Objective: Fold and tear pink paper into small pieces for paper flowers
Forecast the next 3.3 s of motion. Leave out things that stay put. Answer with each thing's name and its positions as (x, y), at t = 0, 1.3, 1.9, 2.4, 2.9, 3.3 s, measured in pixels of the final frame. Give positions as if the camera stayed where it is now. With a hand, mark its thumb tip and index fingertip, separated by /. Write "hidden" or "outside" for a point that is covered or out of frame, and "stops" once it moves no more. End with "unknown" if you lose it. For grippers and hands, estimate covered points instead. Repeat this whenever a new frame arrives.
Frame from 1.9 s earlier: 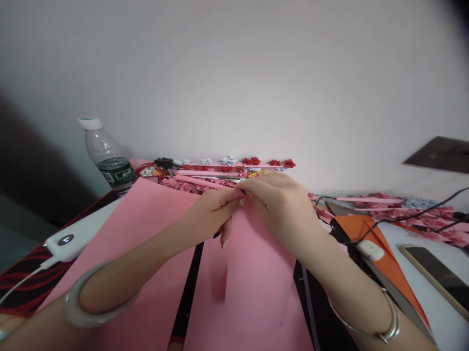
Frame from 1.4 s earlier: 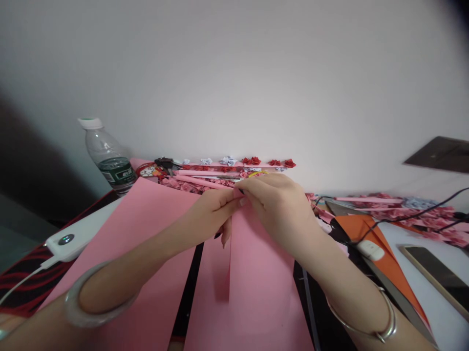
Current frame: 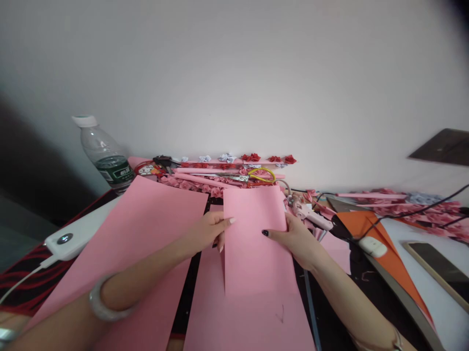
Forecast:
pink paper sheet: (256, 239) (253, 249) (254, 254) (254, 255) (253, 255) (250, 253)
left hand: (236, 220)/(233, 231) (235, 222)/(224, 231) (235, 226)/(225, 235) (234, 226)/(230, 237) (233, 223)/(221, 237) (229, 222)/(222, 236)
right hand: (265, 229)/(264, 215) (267, 224)/(278, 196) (268, 224)/(276, 200) (269, 224)/(276, 201) (268, 226)/(277, 201) (266, 224)/(270, 201)

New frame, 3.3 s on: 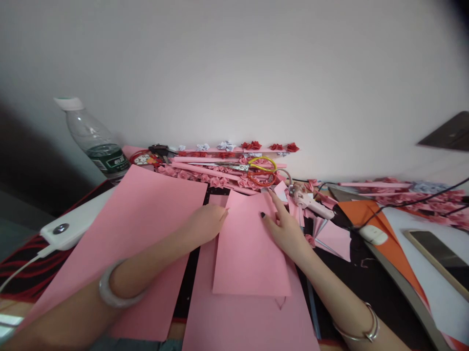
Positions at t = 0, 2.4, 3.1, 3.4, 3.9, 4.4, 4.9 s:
pink paper sheet: (251, 242) (236, 243) (233, 248) (233, 249) (233, 248) (233, 248) (255, 241)
right hand: (267, 214)/(272, 190) (264, 290)/(251, 251) (260, 266)/(249, 240) (257, 253)/(250, 231) (252, 218)/(250, 202) (262, 228)/(265, 234) (282, 213)/(283, 214)

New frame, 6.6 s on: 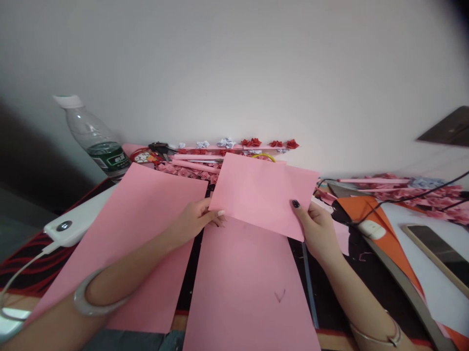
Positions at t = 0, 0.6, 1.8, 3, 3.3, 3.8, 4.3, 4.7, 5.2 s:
pink paper sheet: (263, 195) (261, 193) (242, 242) (244, 234) (247, 233) (268, 224) (266, 213) (258, 214) (252, 216)
left hand: (223, 210)/(224, 212) (219, 201)/(219, 215) (224, 212)/(226, 198) (240, 202)/(243, 206) (243, 203)/(246, 207) (215, 189)/(218, 188) (229, 213)/(230, 182) (239, 224)/(244, 193) (235, 224)/(238, 201)
right hand: (295, 203)/(287, 198) (297, 202)/(287, 199) (276, 220)/(268, 223) (296, 204)/(286, 202) (289, 207)/(284, 210) (303, 198)/(303, 204) (298, 199)/(299, 200) (291, 203)/(291, 206) (287, 206)/(287, 206)

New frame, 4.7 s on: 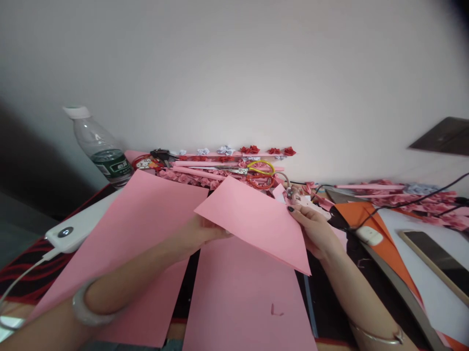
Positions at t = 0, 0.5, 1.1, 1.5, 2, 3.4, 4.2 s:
pink paper sheet: (256, 220) (251, 222) (246, 223) (246, 223) (246, 223) (247, 241) (248, 224)
left hand: (239, 231)/(243, 200) (234, 230)/(237, 207) (241, 253)/(248, 222) (243, 258)/(252, 224) (242, 255)/(248, 222) unknown
right hand: (289, 209)/(289, 212) (285, 212)/(285, 212) (282, 214)/(279, 214) (282, 214)/(280, 214) (282, 214)/(280, 215) (303, 213)/(281, 211) (285, 215)/(288, 220)

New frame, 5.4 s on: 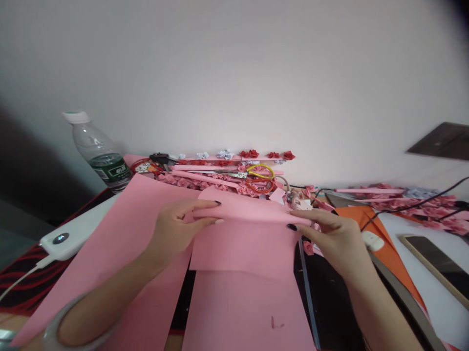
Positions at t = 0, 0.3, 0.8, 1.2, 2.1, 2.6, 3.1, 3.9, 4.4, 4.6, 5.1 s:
pink paper sheet: (248, 230) (253, 228) (254, 258) (247, 260) (246, 258) (238, 253) (252, 257) (265, 249) (266, 269) (256, 247) (250, 233)
left hand: (219, 218)/(216, 205) (217, 212)/(218, 205) (220, 212)/(204, 214) (228, 222)/(221, 220) (247, 222)/(245, 232) (230, 216)/(232, 222) (229, 216)/(230, 222) (221, 215)/(230, 197) (224, 220)/(235, 220) (221, 210)/(223, 217) (217, 205)/(215, 187)
right hand: (296, 223)/(291, 211) (308, 220)/(303, 217) (302, 233)/(301, 236) (270, 228)/(279, 238) (264, 223)/(253, 229) (296, 214)/(288, 215) (285, 220)/(280, 226) (297, 217)/(295, 223) (291, 222)/(284, 220) unknown

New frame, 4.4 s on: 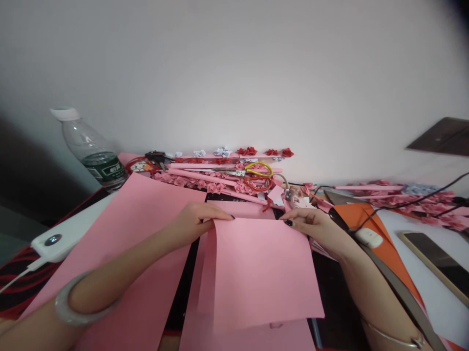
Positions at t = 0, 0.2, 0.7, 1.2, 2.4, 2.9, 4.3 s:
pink paper sheet: (264, 268) (253, 246) (247, 232) (246, 233) (244, 244) (239, 245) (266, 220)
left hand: (221, 219)/(232, 219) (218, 209)/(220, 216) (214, 204)/(211, 185) (217, 211)/(216, 197) (236, 214)/(238, 220) (236, 211)/(240, 216) (213, 193)/(223, 191)

